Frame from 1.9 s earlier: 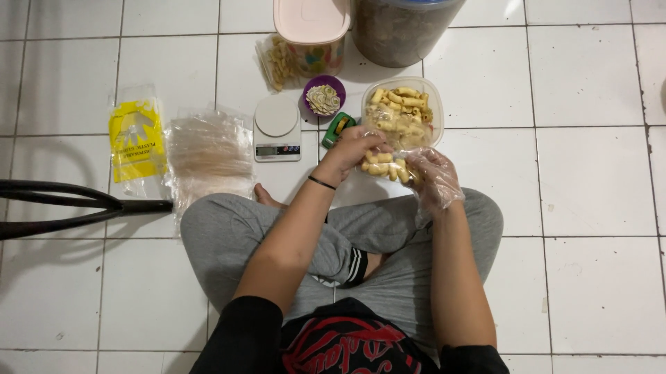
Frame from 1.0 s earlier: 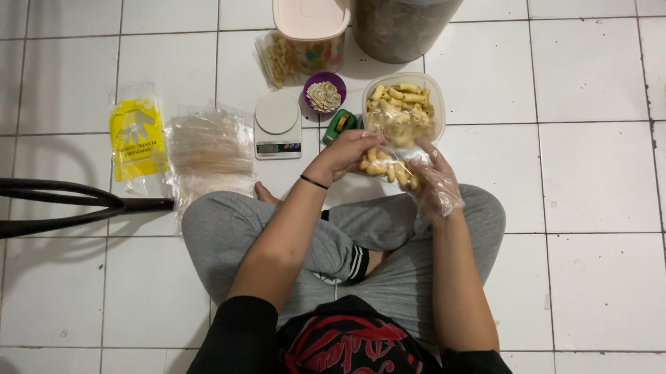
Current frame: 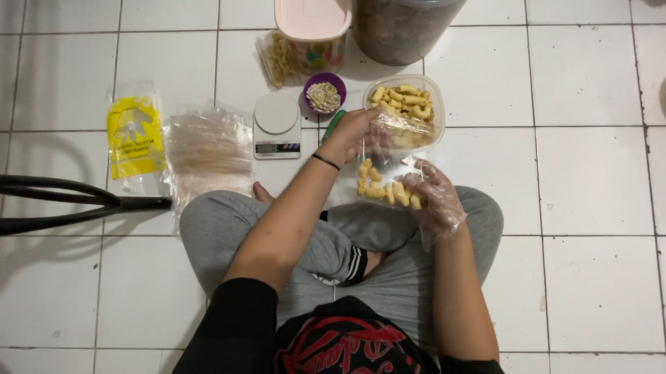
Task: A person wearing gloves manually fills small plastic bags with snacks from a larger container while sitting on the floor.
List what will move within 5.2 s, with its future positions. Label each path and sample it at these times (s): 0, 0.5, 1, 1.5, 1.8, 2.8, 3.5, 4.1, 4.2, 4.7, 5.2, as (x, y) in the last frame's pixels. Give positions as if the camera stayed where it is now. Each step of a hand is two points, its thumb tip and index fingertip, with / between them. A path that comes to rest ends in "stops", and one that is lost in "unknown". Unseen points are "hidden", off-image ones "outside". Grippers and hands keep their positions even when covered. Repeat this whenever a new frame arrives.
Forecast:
clear plastic bag of snacks: (391, 168) (365, 157) (284, 115) (261, 117) (261, 118) (264, 119) (265, 114) (266, 115) (264, 110) (328, 141) (406, 159)
left hand: (379, 105)/(379, 113) (344, 153)/(352, 154) (222, 110)/(232, 118) (223, 105)/(228, 105) (223, 104)/(228, 105) (235, 118)/(240, 122) (247, 114)/(252, 114) (250, 117)/(252, 119) (251, 119)/(254, 118) (315, 148)/(318, 136) (389, 159)/(382, 146)
right hand: (412, 181)/(410, 160) (387, 160)/(380, 154) (304, 112)/(306, 113) (286, 106)/(284, 104) (290, 99)/(296, 88) (328, 194)/(325, 184) (284, 105)/(286, 89) (277, 100)/(282, 97) (273, 103)/(276, 102) (367, 119)/(363, 112) (422, 155)/(425, 146)

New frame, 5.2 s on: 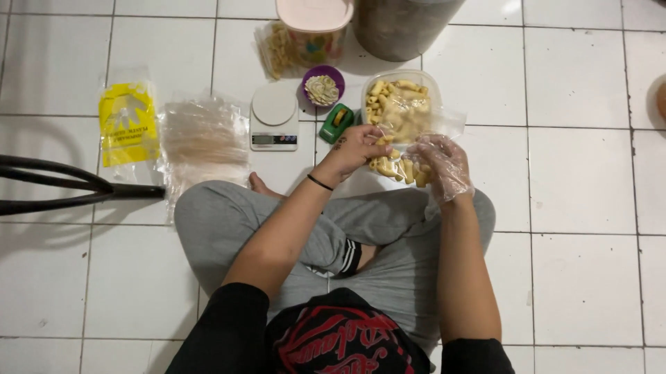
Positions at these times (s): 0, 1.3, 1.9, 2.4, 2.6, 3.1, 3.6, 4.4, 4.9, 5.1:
clear plastic bag of snacks: (406, 151) (398, 160) (376, 142) (294, 118) (279, 100) (264, 106) (262, 105) (262, 102) (268, 100) (275, 106)
left hand: (390, 150)/(383, 137) (393, 113)/(389, 116) (358, 143)/(367, 130) (265, 113)/(268, 109) (218, 100)/(217, 98) (236, 103)/(239, 101) (239, 106)/(244, 104) (248, 105)/(252, 106) (260, 104)/(261, 110) (267, 107)/(270, 114)
right hand: (422, 147)/(425, 139) (411, 156)/(408, 147) (391, 145)/(391, 131) (321, 97)/(323, 98) (299, 91)/(301, 92) (293, 89)/(304, 77) (317, 161)/(314, 154) (302, 142)/(304, 133) (295, 73)/(315, 76) (292, 81)/(295, 80)

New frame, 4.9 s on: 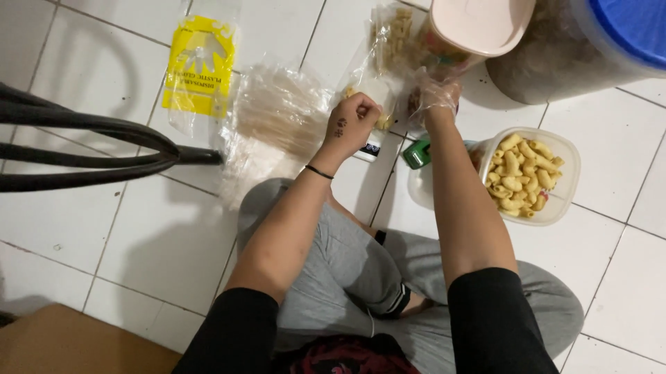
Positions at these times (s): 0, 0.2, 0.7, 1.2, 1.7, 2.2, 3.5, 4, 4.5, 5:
clear plastic bag of snacks: (379, 99) (385, 110) (404, 201) (410, 214) (418, 204) (415, 202) (378, 118) (386, 124) stops
left hand: (377, 111)/(376, 117) (380, 113)/(377, 118) (410, 178)/(398, 189) (422, 207)/(399, 215) (419, 193)/(402, 205) (407, 187)/(387, 187) (345, 89)/(375, 94) (354, 76)/(371, 96) (356, 81)/(367, 101) (354, 81)/(366, 101)
right hand: (419, 72)/(437, 79) (415, 83)/(418, 83) (392, 220)/(405, 207) (417, 188)/(416, 188) (422, 197)/(425, 198) (436, 204)/(434, 193) (459, 89)/(454, 86) (431, 103)/(434, 108) (431, 109)/(442, 114) (447, 98)/(449, 93)

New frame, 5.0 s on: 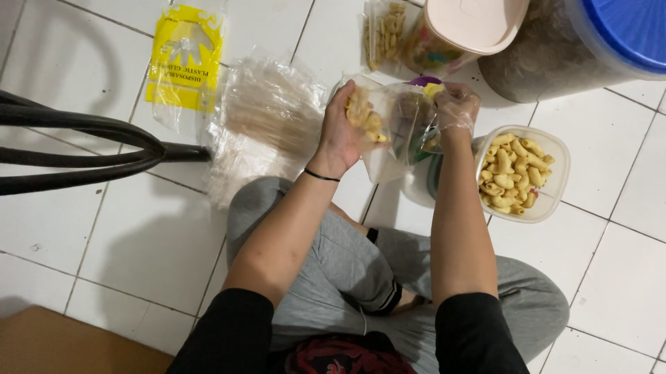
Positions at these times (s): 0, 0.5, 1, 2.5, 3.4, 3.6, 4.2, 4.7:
clear plastic bag of snacks: (381, 123) (379, 120) (385, 126) (396, 131) (380, 112) (376, 115) (397, 155) (419, 203)
small yellow sachet: (432, 90) (437, 97) (436, 150) hidden hidden hidden hidden hidden
left hand: (350, 75)/(362, 96) (351, 72)/(364, 89) (356, 85)/(365, 97) (364, 91)/(379, 106) (354, 95)/(382, 106) (346, 100)/(372, 108) (350, 123)/(374, 129) (422, 176)/(426, 165)
right hand: (441, 92)/(443, 87) (452, 100)/(452, 107) (433, 161)/(443, 156) (437, 145)/(442, 146) (468, 177)/(486, 171) (468, 176)/(480, 171) (384, 222)/(433, 172) (433, 204)/(427, 195)

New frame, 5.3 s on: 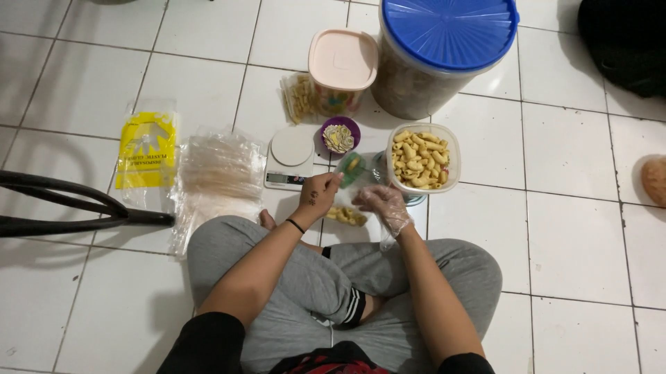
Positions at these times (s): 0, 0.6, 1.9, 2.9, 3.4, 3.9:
clear plastic bag of snacks: (349, 199) (348, 195) (354, 180) (345, 173) (352, 186) (353, 194)
left hand: (337, 173)/(338, 190) (330, 165)/(322, 189) (346, 180)/(349, 179) (341, 184)/(338, 180) (344, 179)/(344, 186) (344, 184)/(347, 186)
right hand: (361, 191)/(360, 191) (375, 181)/(371, 185) (363, 190)/(366, 184) (371, 191)/(374, 185) (369, 198)/(367, 197) (363, 193)/(365, 183)

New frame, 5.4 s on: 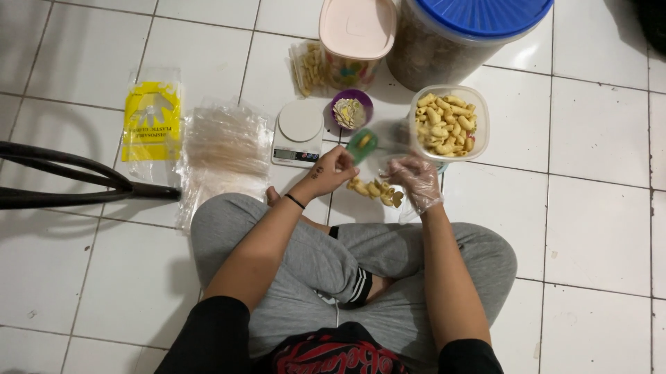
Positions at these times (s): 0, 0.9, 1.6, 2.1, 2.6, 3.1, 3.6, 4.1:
clear plastic bag of snacks: (375, 177) (366, 172) (362, 181) (363, 173) (358, 179) (361, 166) (364, 166) (368, 164)
left hand: (357, 171)/(352, 163) (350, 157)/(356, 158) (344, 159)/(355, 153) (347, 154)/(350, 155) (351, 167)/(359, 162) (349, 148)/(355, 144) (347, 145)/(353, 139) (348, 151)/(353, 144)
right hand: (390, 160)/(392, 158) (396, 156)/(395, 158) (388, 167)/(388, 161) (395, 159)/(387, 160) (373, 180)/(374, 168) (385, 162)/(387, 157) (392, 157)/(394, 154) (396, 156)/(398, 151)

